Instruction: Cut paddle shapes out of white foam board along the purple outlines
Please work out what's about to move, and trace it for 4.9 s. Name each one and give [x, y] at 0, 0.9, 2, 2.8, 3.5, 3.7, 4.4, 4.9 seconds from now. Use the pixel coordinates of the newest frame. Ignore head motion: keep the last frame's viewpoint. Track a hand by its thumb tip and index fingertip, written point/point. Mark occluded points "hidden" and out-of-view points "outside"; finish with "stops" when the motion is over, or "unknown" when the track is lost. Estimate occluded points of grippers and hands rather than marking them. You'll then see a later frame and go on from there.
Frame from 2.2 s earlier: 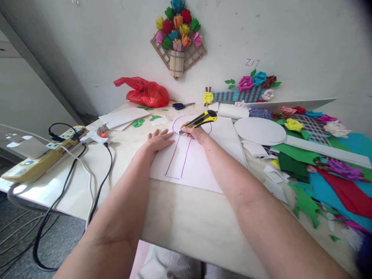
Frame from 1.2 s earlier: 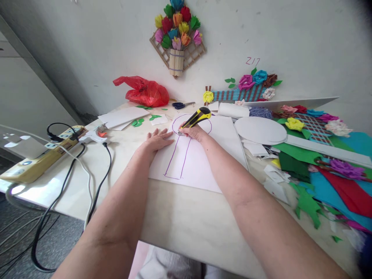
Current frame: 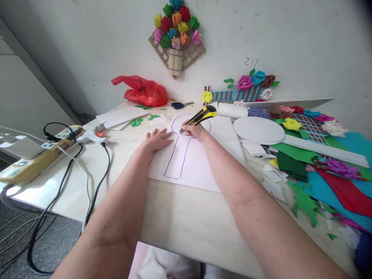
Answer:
yellow and black utility knife: [199, 118] [197, 118] [196, 120] [215, 117] [216, 119] [218, 120] [235, 118] [229, 138]
white foam board with purple paddle outline: [195, 152] [195, 152] [195, 152] [195, 152] [195, 152] [195, 152] [195, 138] [176, 121]
left hand: [172, 140]/[171, 133] [173, 140]/[171, 133] [172, 140]/[172, 133] [172, 140]/[171, 133] [171, 139]/[172, 132] [173, 139]/[173, 131] [164, 130]/[162, 128] [146, 122]/[146, 122]
right hand: [182, 128]/[183, 127] [179, 129]/[182, 128] [178, 130]/[179, 130] [194, 125]/[196, 125] [195, 126]/[196, 126] [197, 125]/[199, 124] [212, 112]/[213, 112] [227, 131]/[227, 128]

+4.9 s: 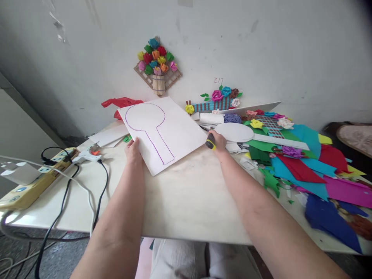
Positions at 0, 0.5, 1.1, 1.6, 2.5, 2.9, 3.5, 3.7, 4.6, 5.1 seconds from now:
yellow and black utility knife: [211, 141] [203, 146] [195, 153] stops
white foam board with purple paddle outline: [164, 133] [165, 127] [174, 128] [178, 118] [184, 117] [183, 122] [179, 122] [180, 117] [193, 108] [192, 103]
left hand: [139, 136]/[139, 137] [138, 137]/[137, 136] [146, 137]/[147, 136] [154, 134]/[157, 134] [161, 134]/[166, 136] [161, 135]/[169, 134] [162, 137]/[173, 137] [160, 136]/[170, 136] [169, 136]/[170, 139] [170, 138]/[170, 140]
right hand: [209, 136]/[208, 133] [210, 142]/[207, 137] [202, 141]/[201, 137] [193, 143]/[194, 136] [191, 142]/[193, 137] [189, 142]/[192, 138] [186, 142]/[187, 138] [186, 142]/[188, 137] [194, 138]/[197, 135] [193, 139]/[196, 135]

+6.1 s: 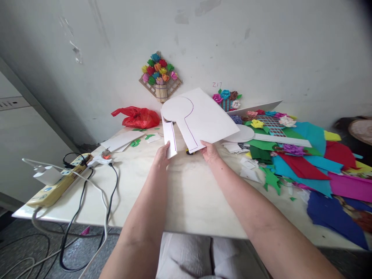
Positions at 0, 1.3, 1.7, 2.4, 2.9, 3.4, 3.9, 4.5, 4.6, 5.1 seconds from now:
white foam board with purple paddle outline: [199, 118] [184, 127] [182, 127] [177, 124] [181, 125] [185, 123] [196, 123] [194, 119] [192, 119] [178, 105]
curved white foam board offcut: [168, 133] [171, 146] [169, 145] [172, 146] [173, 151] [181, 151] [192, 155] [200, 159] [201, 160] [194, 148]
left hand: [170, 142]/[172, 143] [171, 140]/[170, 139] [168, 140]/[166, 138] [172, 141]/[170, 139] [140, 143]/[155, 140] [146, 142]/[147, 139] [161, 141]/[162, 140] [155, 140]/[162, 139] [161, 143]/[164, 142] [151, 142]/[151, 141]
right hand: [200, 142]/[202, 137] [223, 128]/[208, 131] [208, 126]/[201, 129] [204, 125]/[198, 131] [201, 130]/[199, 130] [210, 131]/[208, 131] [195, 131]/[197, 134] [199, 137]/[199, 139] [198, 136]/[198, 139] [194, 137]/[196, 142]

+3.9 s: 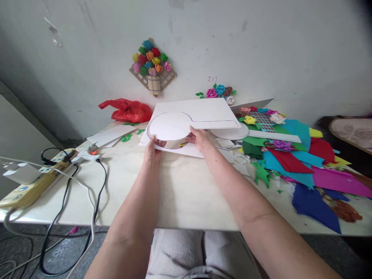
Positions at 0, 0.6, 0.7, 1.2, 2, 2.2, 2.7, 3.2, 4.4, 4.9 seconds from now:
white foam board with purple paddle outline: [191, 118] [188, 114] [187, 113] [172, 98] [170, 92] [169, 94] [158, 96] [159, 106] [157, 105] [164, 101]
curved white foam board offcut: [186, 150] [194, 155] [195, 155] [189, 143] [190, 139] [187, 139] [192, 134] [189, 149] [205, 137] [225, 151]
left hand: [154, 136]/[155, 135] [147, 135]/[155, 134] [153, 138]/[157, 137] [143, 137]/[143, 136] [145, 135]/[147, 134] [147, 135]/[148, 134] [147, 136]/[148, 133] [147, 135]/[148, 134] [160, 133]/[162, 134] [171, 133]/[174, 134]
right hand: [189, 126]/[191, 130] [194, 133]/[194, 134] [192, 131]/[192, 135] [189, 132]/[191, 138] [180, 140]/[182, 141] [179, 143]/[180, 144] [186, 134]/[186, 138] [190, 128]/[189, 136] [211, 142]/[207, 136] [190, 131]/[189, 132]

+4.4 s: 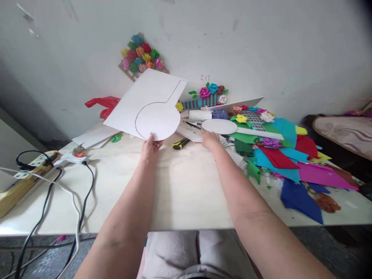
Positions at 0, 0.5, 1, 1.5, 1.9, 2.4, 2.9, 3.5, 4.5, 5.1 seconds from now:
white foam board with purple paddle outline: [148, 104] [155, 99] [152, 106] [155, 110] [158, 111] [157, 105] [155, 102] [158, 99] [161, 105] [144, 112]
curved white foam board offcut: [198, 136] [218, 150] stops
left hand: [152, 132]/[154, 133] [163, 132]/[167, 133] [147, 133]/[151, 131] [157, 134]/[158, 133] [169, 137]/[168, 140] [168, 139]/[169, 141] [168, 140]/[169, 141] [169, 141]/[171, 143] [134, 133]/[144, 131] [151, 131]/[155, 132]
right hand: [204, 141]/[200, 135] [182, 130]/[182, 131] [186, 132]/[182, 134] [176, 136]/[177, 136] [178, 134]/[179, 136] [179, 135]/[180, 135] [179, 135]/[180, 136] [182, 134]/[181, 134] [192, 131]/[192, 130] [176, 133]/[176, 135]

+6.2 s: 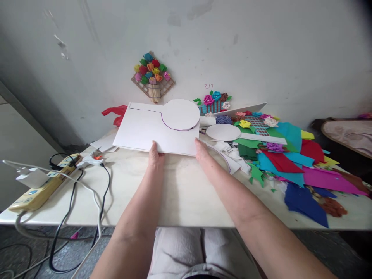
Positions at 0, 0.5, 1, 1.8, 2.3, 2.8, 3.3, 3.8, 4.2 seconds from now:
white foam board with purple paddle outline: [159, 127] [161, 126] [164, 125] [168, 122] [162, 123] [158, 125] [155, 126] [146, 130] [150, 131]
right hand: [194, 137]/[194, 139] [195, 138]/[194, 140] [195, 137]/[194, 139] [196, 136]/[195, 137] [198, 134]/[197, 135] [205, 133]/[198, 134] [196, 142]/[194, 140] [194, 147]/[190, 143] [193, 148]/[188, 145]

